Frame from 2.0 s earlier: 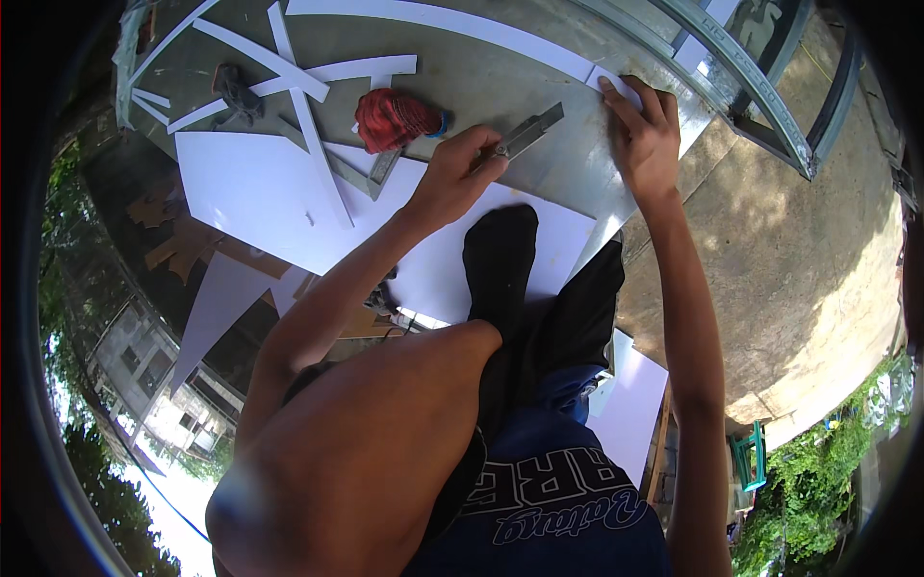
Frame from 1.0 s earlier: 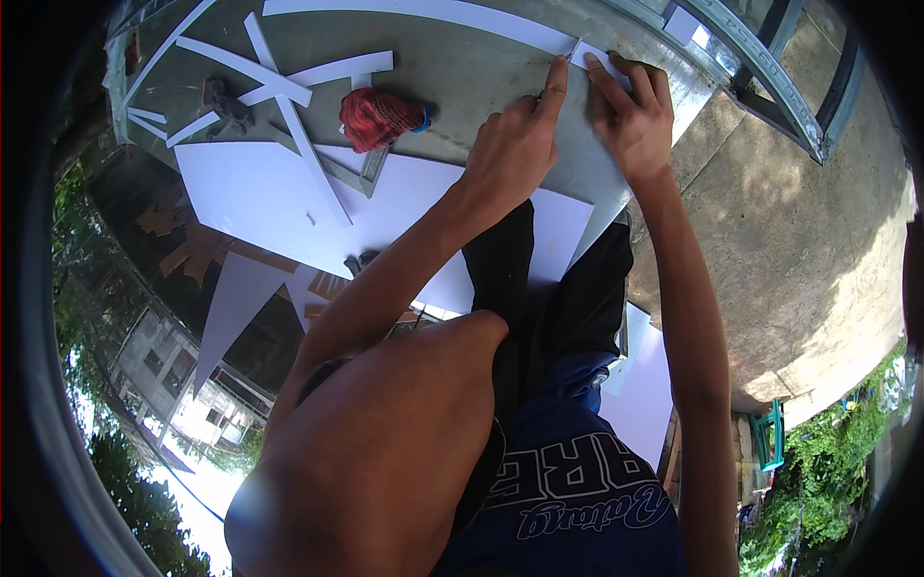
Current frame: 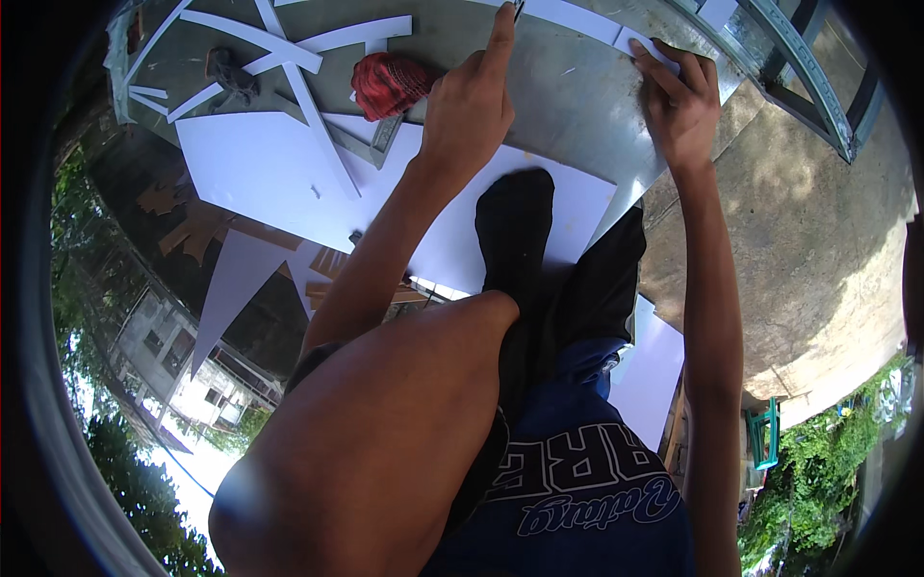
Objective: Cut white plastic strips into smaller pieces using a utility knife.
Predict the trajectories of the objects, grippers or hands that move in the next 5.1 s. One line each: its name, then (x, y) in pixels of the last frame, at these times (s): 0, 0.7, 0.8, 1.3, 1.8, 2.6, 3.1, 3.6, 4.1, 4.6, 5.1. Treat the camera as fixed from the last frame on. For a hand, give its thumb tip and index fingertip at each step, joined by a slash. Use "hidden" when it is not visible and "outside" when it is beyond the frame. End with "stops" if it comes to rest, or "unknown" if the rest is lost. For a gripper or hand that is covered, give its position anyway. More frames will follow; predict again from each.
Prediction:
metal utility knife: (515, 12) (513, 25) (514, 25) (513, 24) (530, 25) (559, 26) (536, 60) (505, 34) (501, 37) (514, 23) (540, 25)
long white plastic strip: (541, 7) (541, 20) (541, 20) (542, 22) (545, 23) (534, 22) (507, 13) (542, 17) (533, 22) (534, 20) (521, 20)
short white plastic strip piece: (645, 50) (601, 37) (599, 36) (597, 33) (596, 33) (594, 33) (596, 33) (617, 48) (580, 29) stops
left hand: (506, 79)/(507, 8) (488, 83)/(498, 11) (488, 83)/(498, 12) (487, 80)/(499, 10) (487, 81)/(500, 11) (529, 104)/(543, 26) (515, 135)/(519, 60) (486, 105)/(491, 37) (480, 92)/(489, 37) (488, 94)/(497, 22) (510, 98)/(519, 19)
right hand: (653, 75)/(632, 41) (615, 67)/(635, 20) (616, 68)/(640, 20) (623, 61)/(630, 43) (620, 57)/(618, 33) (614, 63)/(609, 37) (619, 57)/(607, 31) (638, 70)/(636, 44) (603, 53)/(614, 21) (600, 55)/(606, 37) (601, 54)/(607, 38)

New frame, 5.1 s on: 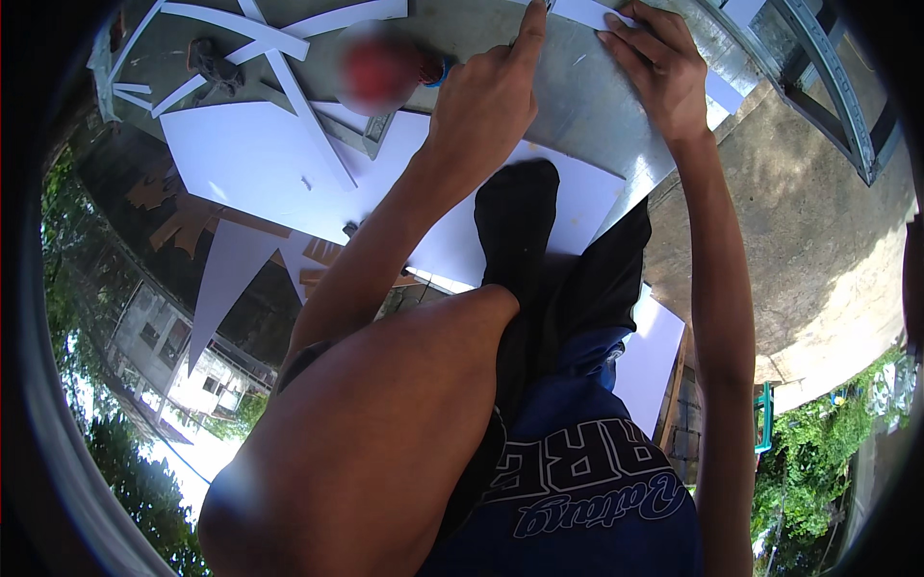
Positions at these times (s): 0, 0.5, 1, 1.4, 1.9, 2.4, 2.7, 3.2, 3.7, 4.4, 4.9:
metal utility knife: (547, 7) (529, 52) (494, 14) (493, 15) (495, 14) (502, 8) (513, 2) (501, 22) (490, 41) (473, 22) (476, 23)
long white plastic strip: (525, 1) outside (572, 10) (551, 5) (536, 3) (527, 1) (532, 3) (539, 6) outside (578, 17) (584, 19)
short white plastic strip piece: (589, 13) (592, 14) (638, 38) (578, 10) (563, 9) (557, 6) (560, 6) (565, 5) (567, 9) (546, 4) (542, 6)
left hand: (513, 83)/outside (500, 121)/(512, 50) (467, 68)/(482, 13) (462, 75)/(474, 11) (465, 74)/(473, 10) (472, 76)/(483, 3) (482, 75)/outside (492, 75)/outside (470, 112)/(475, 40) (456, 77)/(463, 19) (457, 74)/(469, 20)
right hand: (611, 41)/(618, 24) (610, 36)/(609, 12) (650, 60)/(659, 37) (578, 32)/outside (584, 34)/(590, 5) (585, 36)/(559, 1) (592, 45)/(548, 0) (593, 46)/(549, 3) (599, 36)/outside (569, 30)/outside (567, 31)/outside

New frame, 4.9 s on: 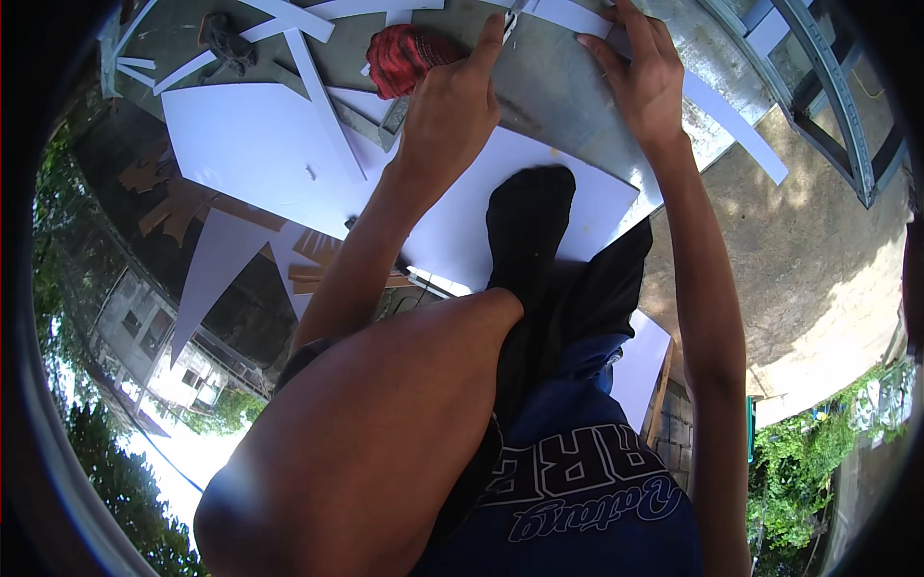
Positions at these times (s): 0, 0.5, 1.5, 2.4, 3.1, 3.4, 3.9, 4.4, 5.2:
metal utility knife: (508, 25) (510, 25) (530, 9) (507, 38) (532, 50) (530, 49) (535, 48) (535, 46) (550, 34)
long white plastic strip: (612, 33) (614, 32) (609, 30) (617, 32) (669, 85) stops
short white plastic strip piece: (573, 16) (570, 17) (569, 15) (576, 17) (624, 57) (592, 40) stops
left hand: (482, 73)/(502, 20) (483, 73)/(501, 19) (497, 69)/(515, 2) (482, 101)/(496, 33) (499, 110)/(522, 43) (498, 104)/(521, 43) (502, 101)/(527, 43) (500, 100)/(525, 44) (524, 104)/(537, 35)
right hand: (594, 43)/outside (592, 45)/(595, 16) (590, 42)/(591, 19) (599, 40)/(597, 14) (636, 76)/(645, 43) (608, 63)/(614, 29) (608, 64)/(605, 29) (606, 66)/(582, 33) (613, 76)/(583, 36)

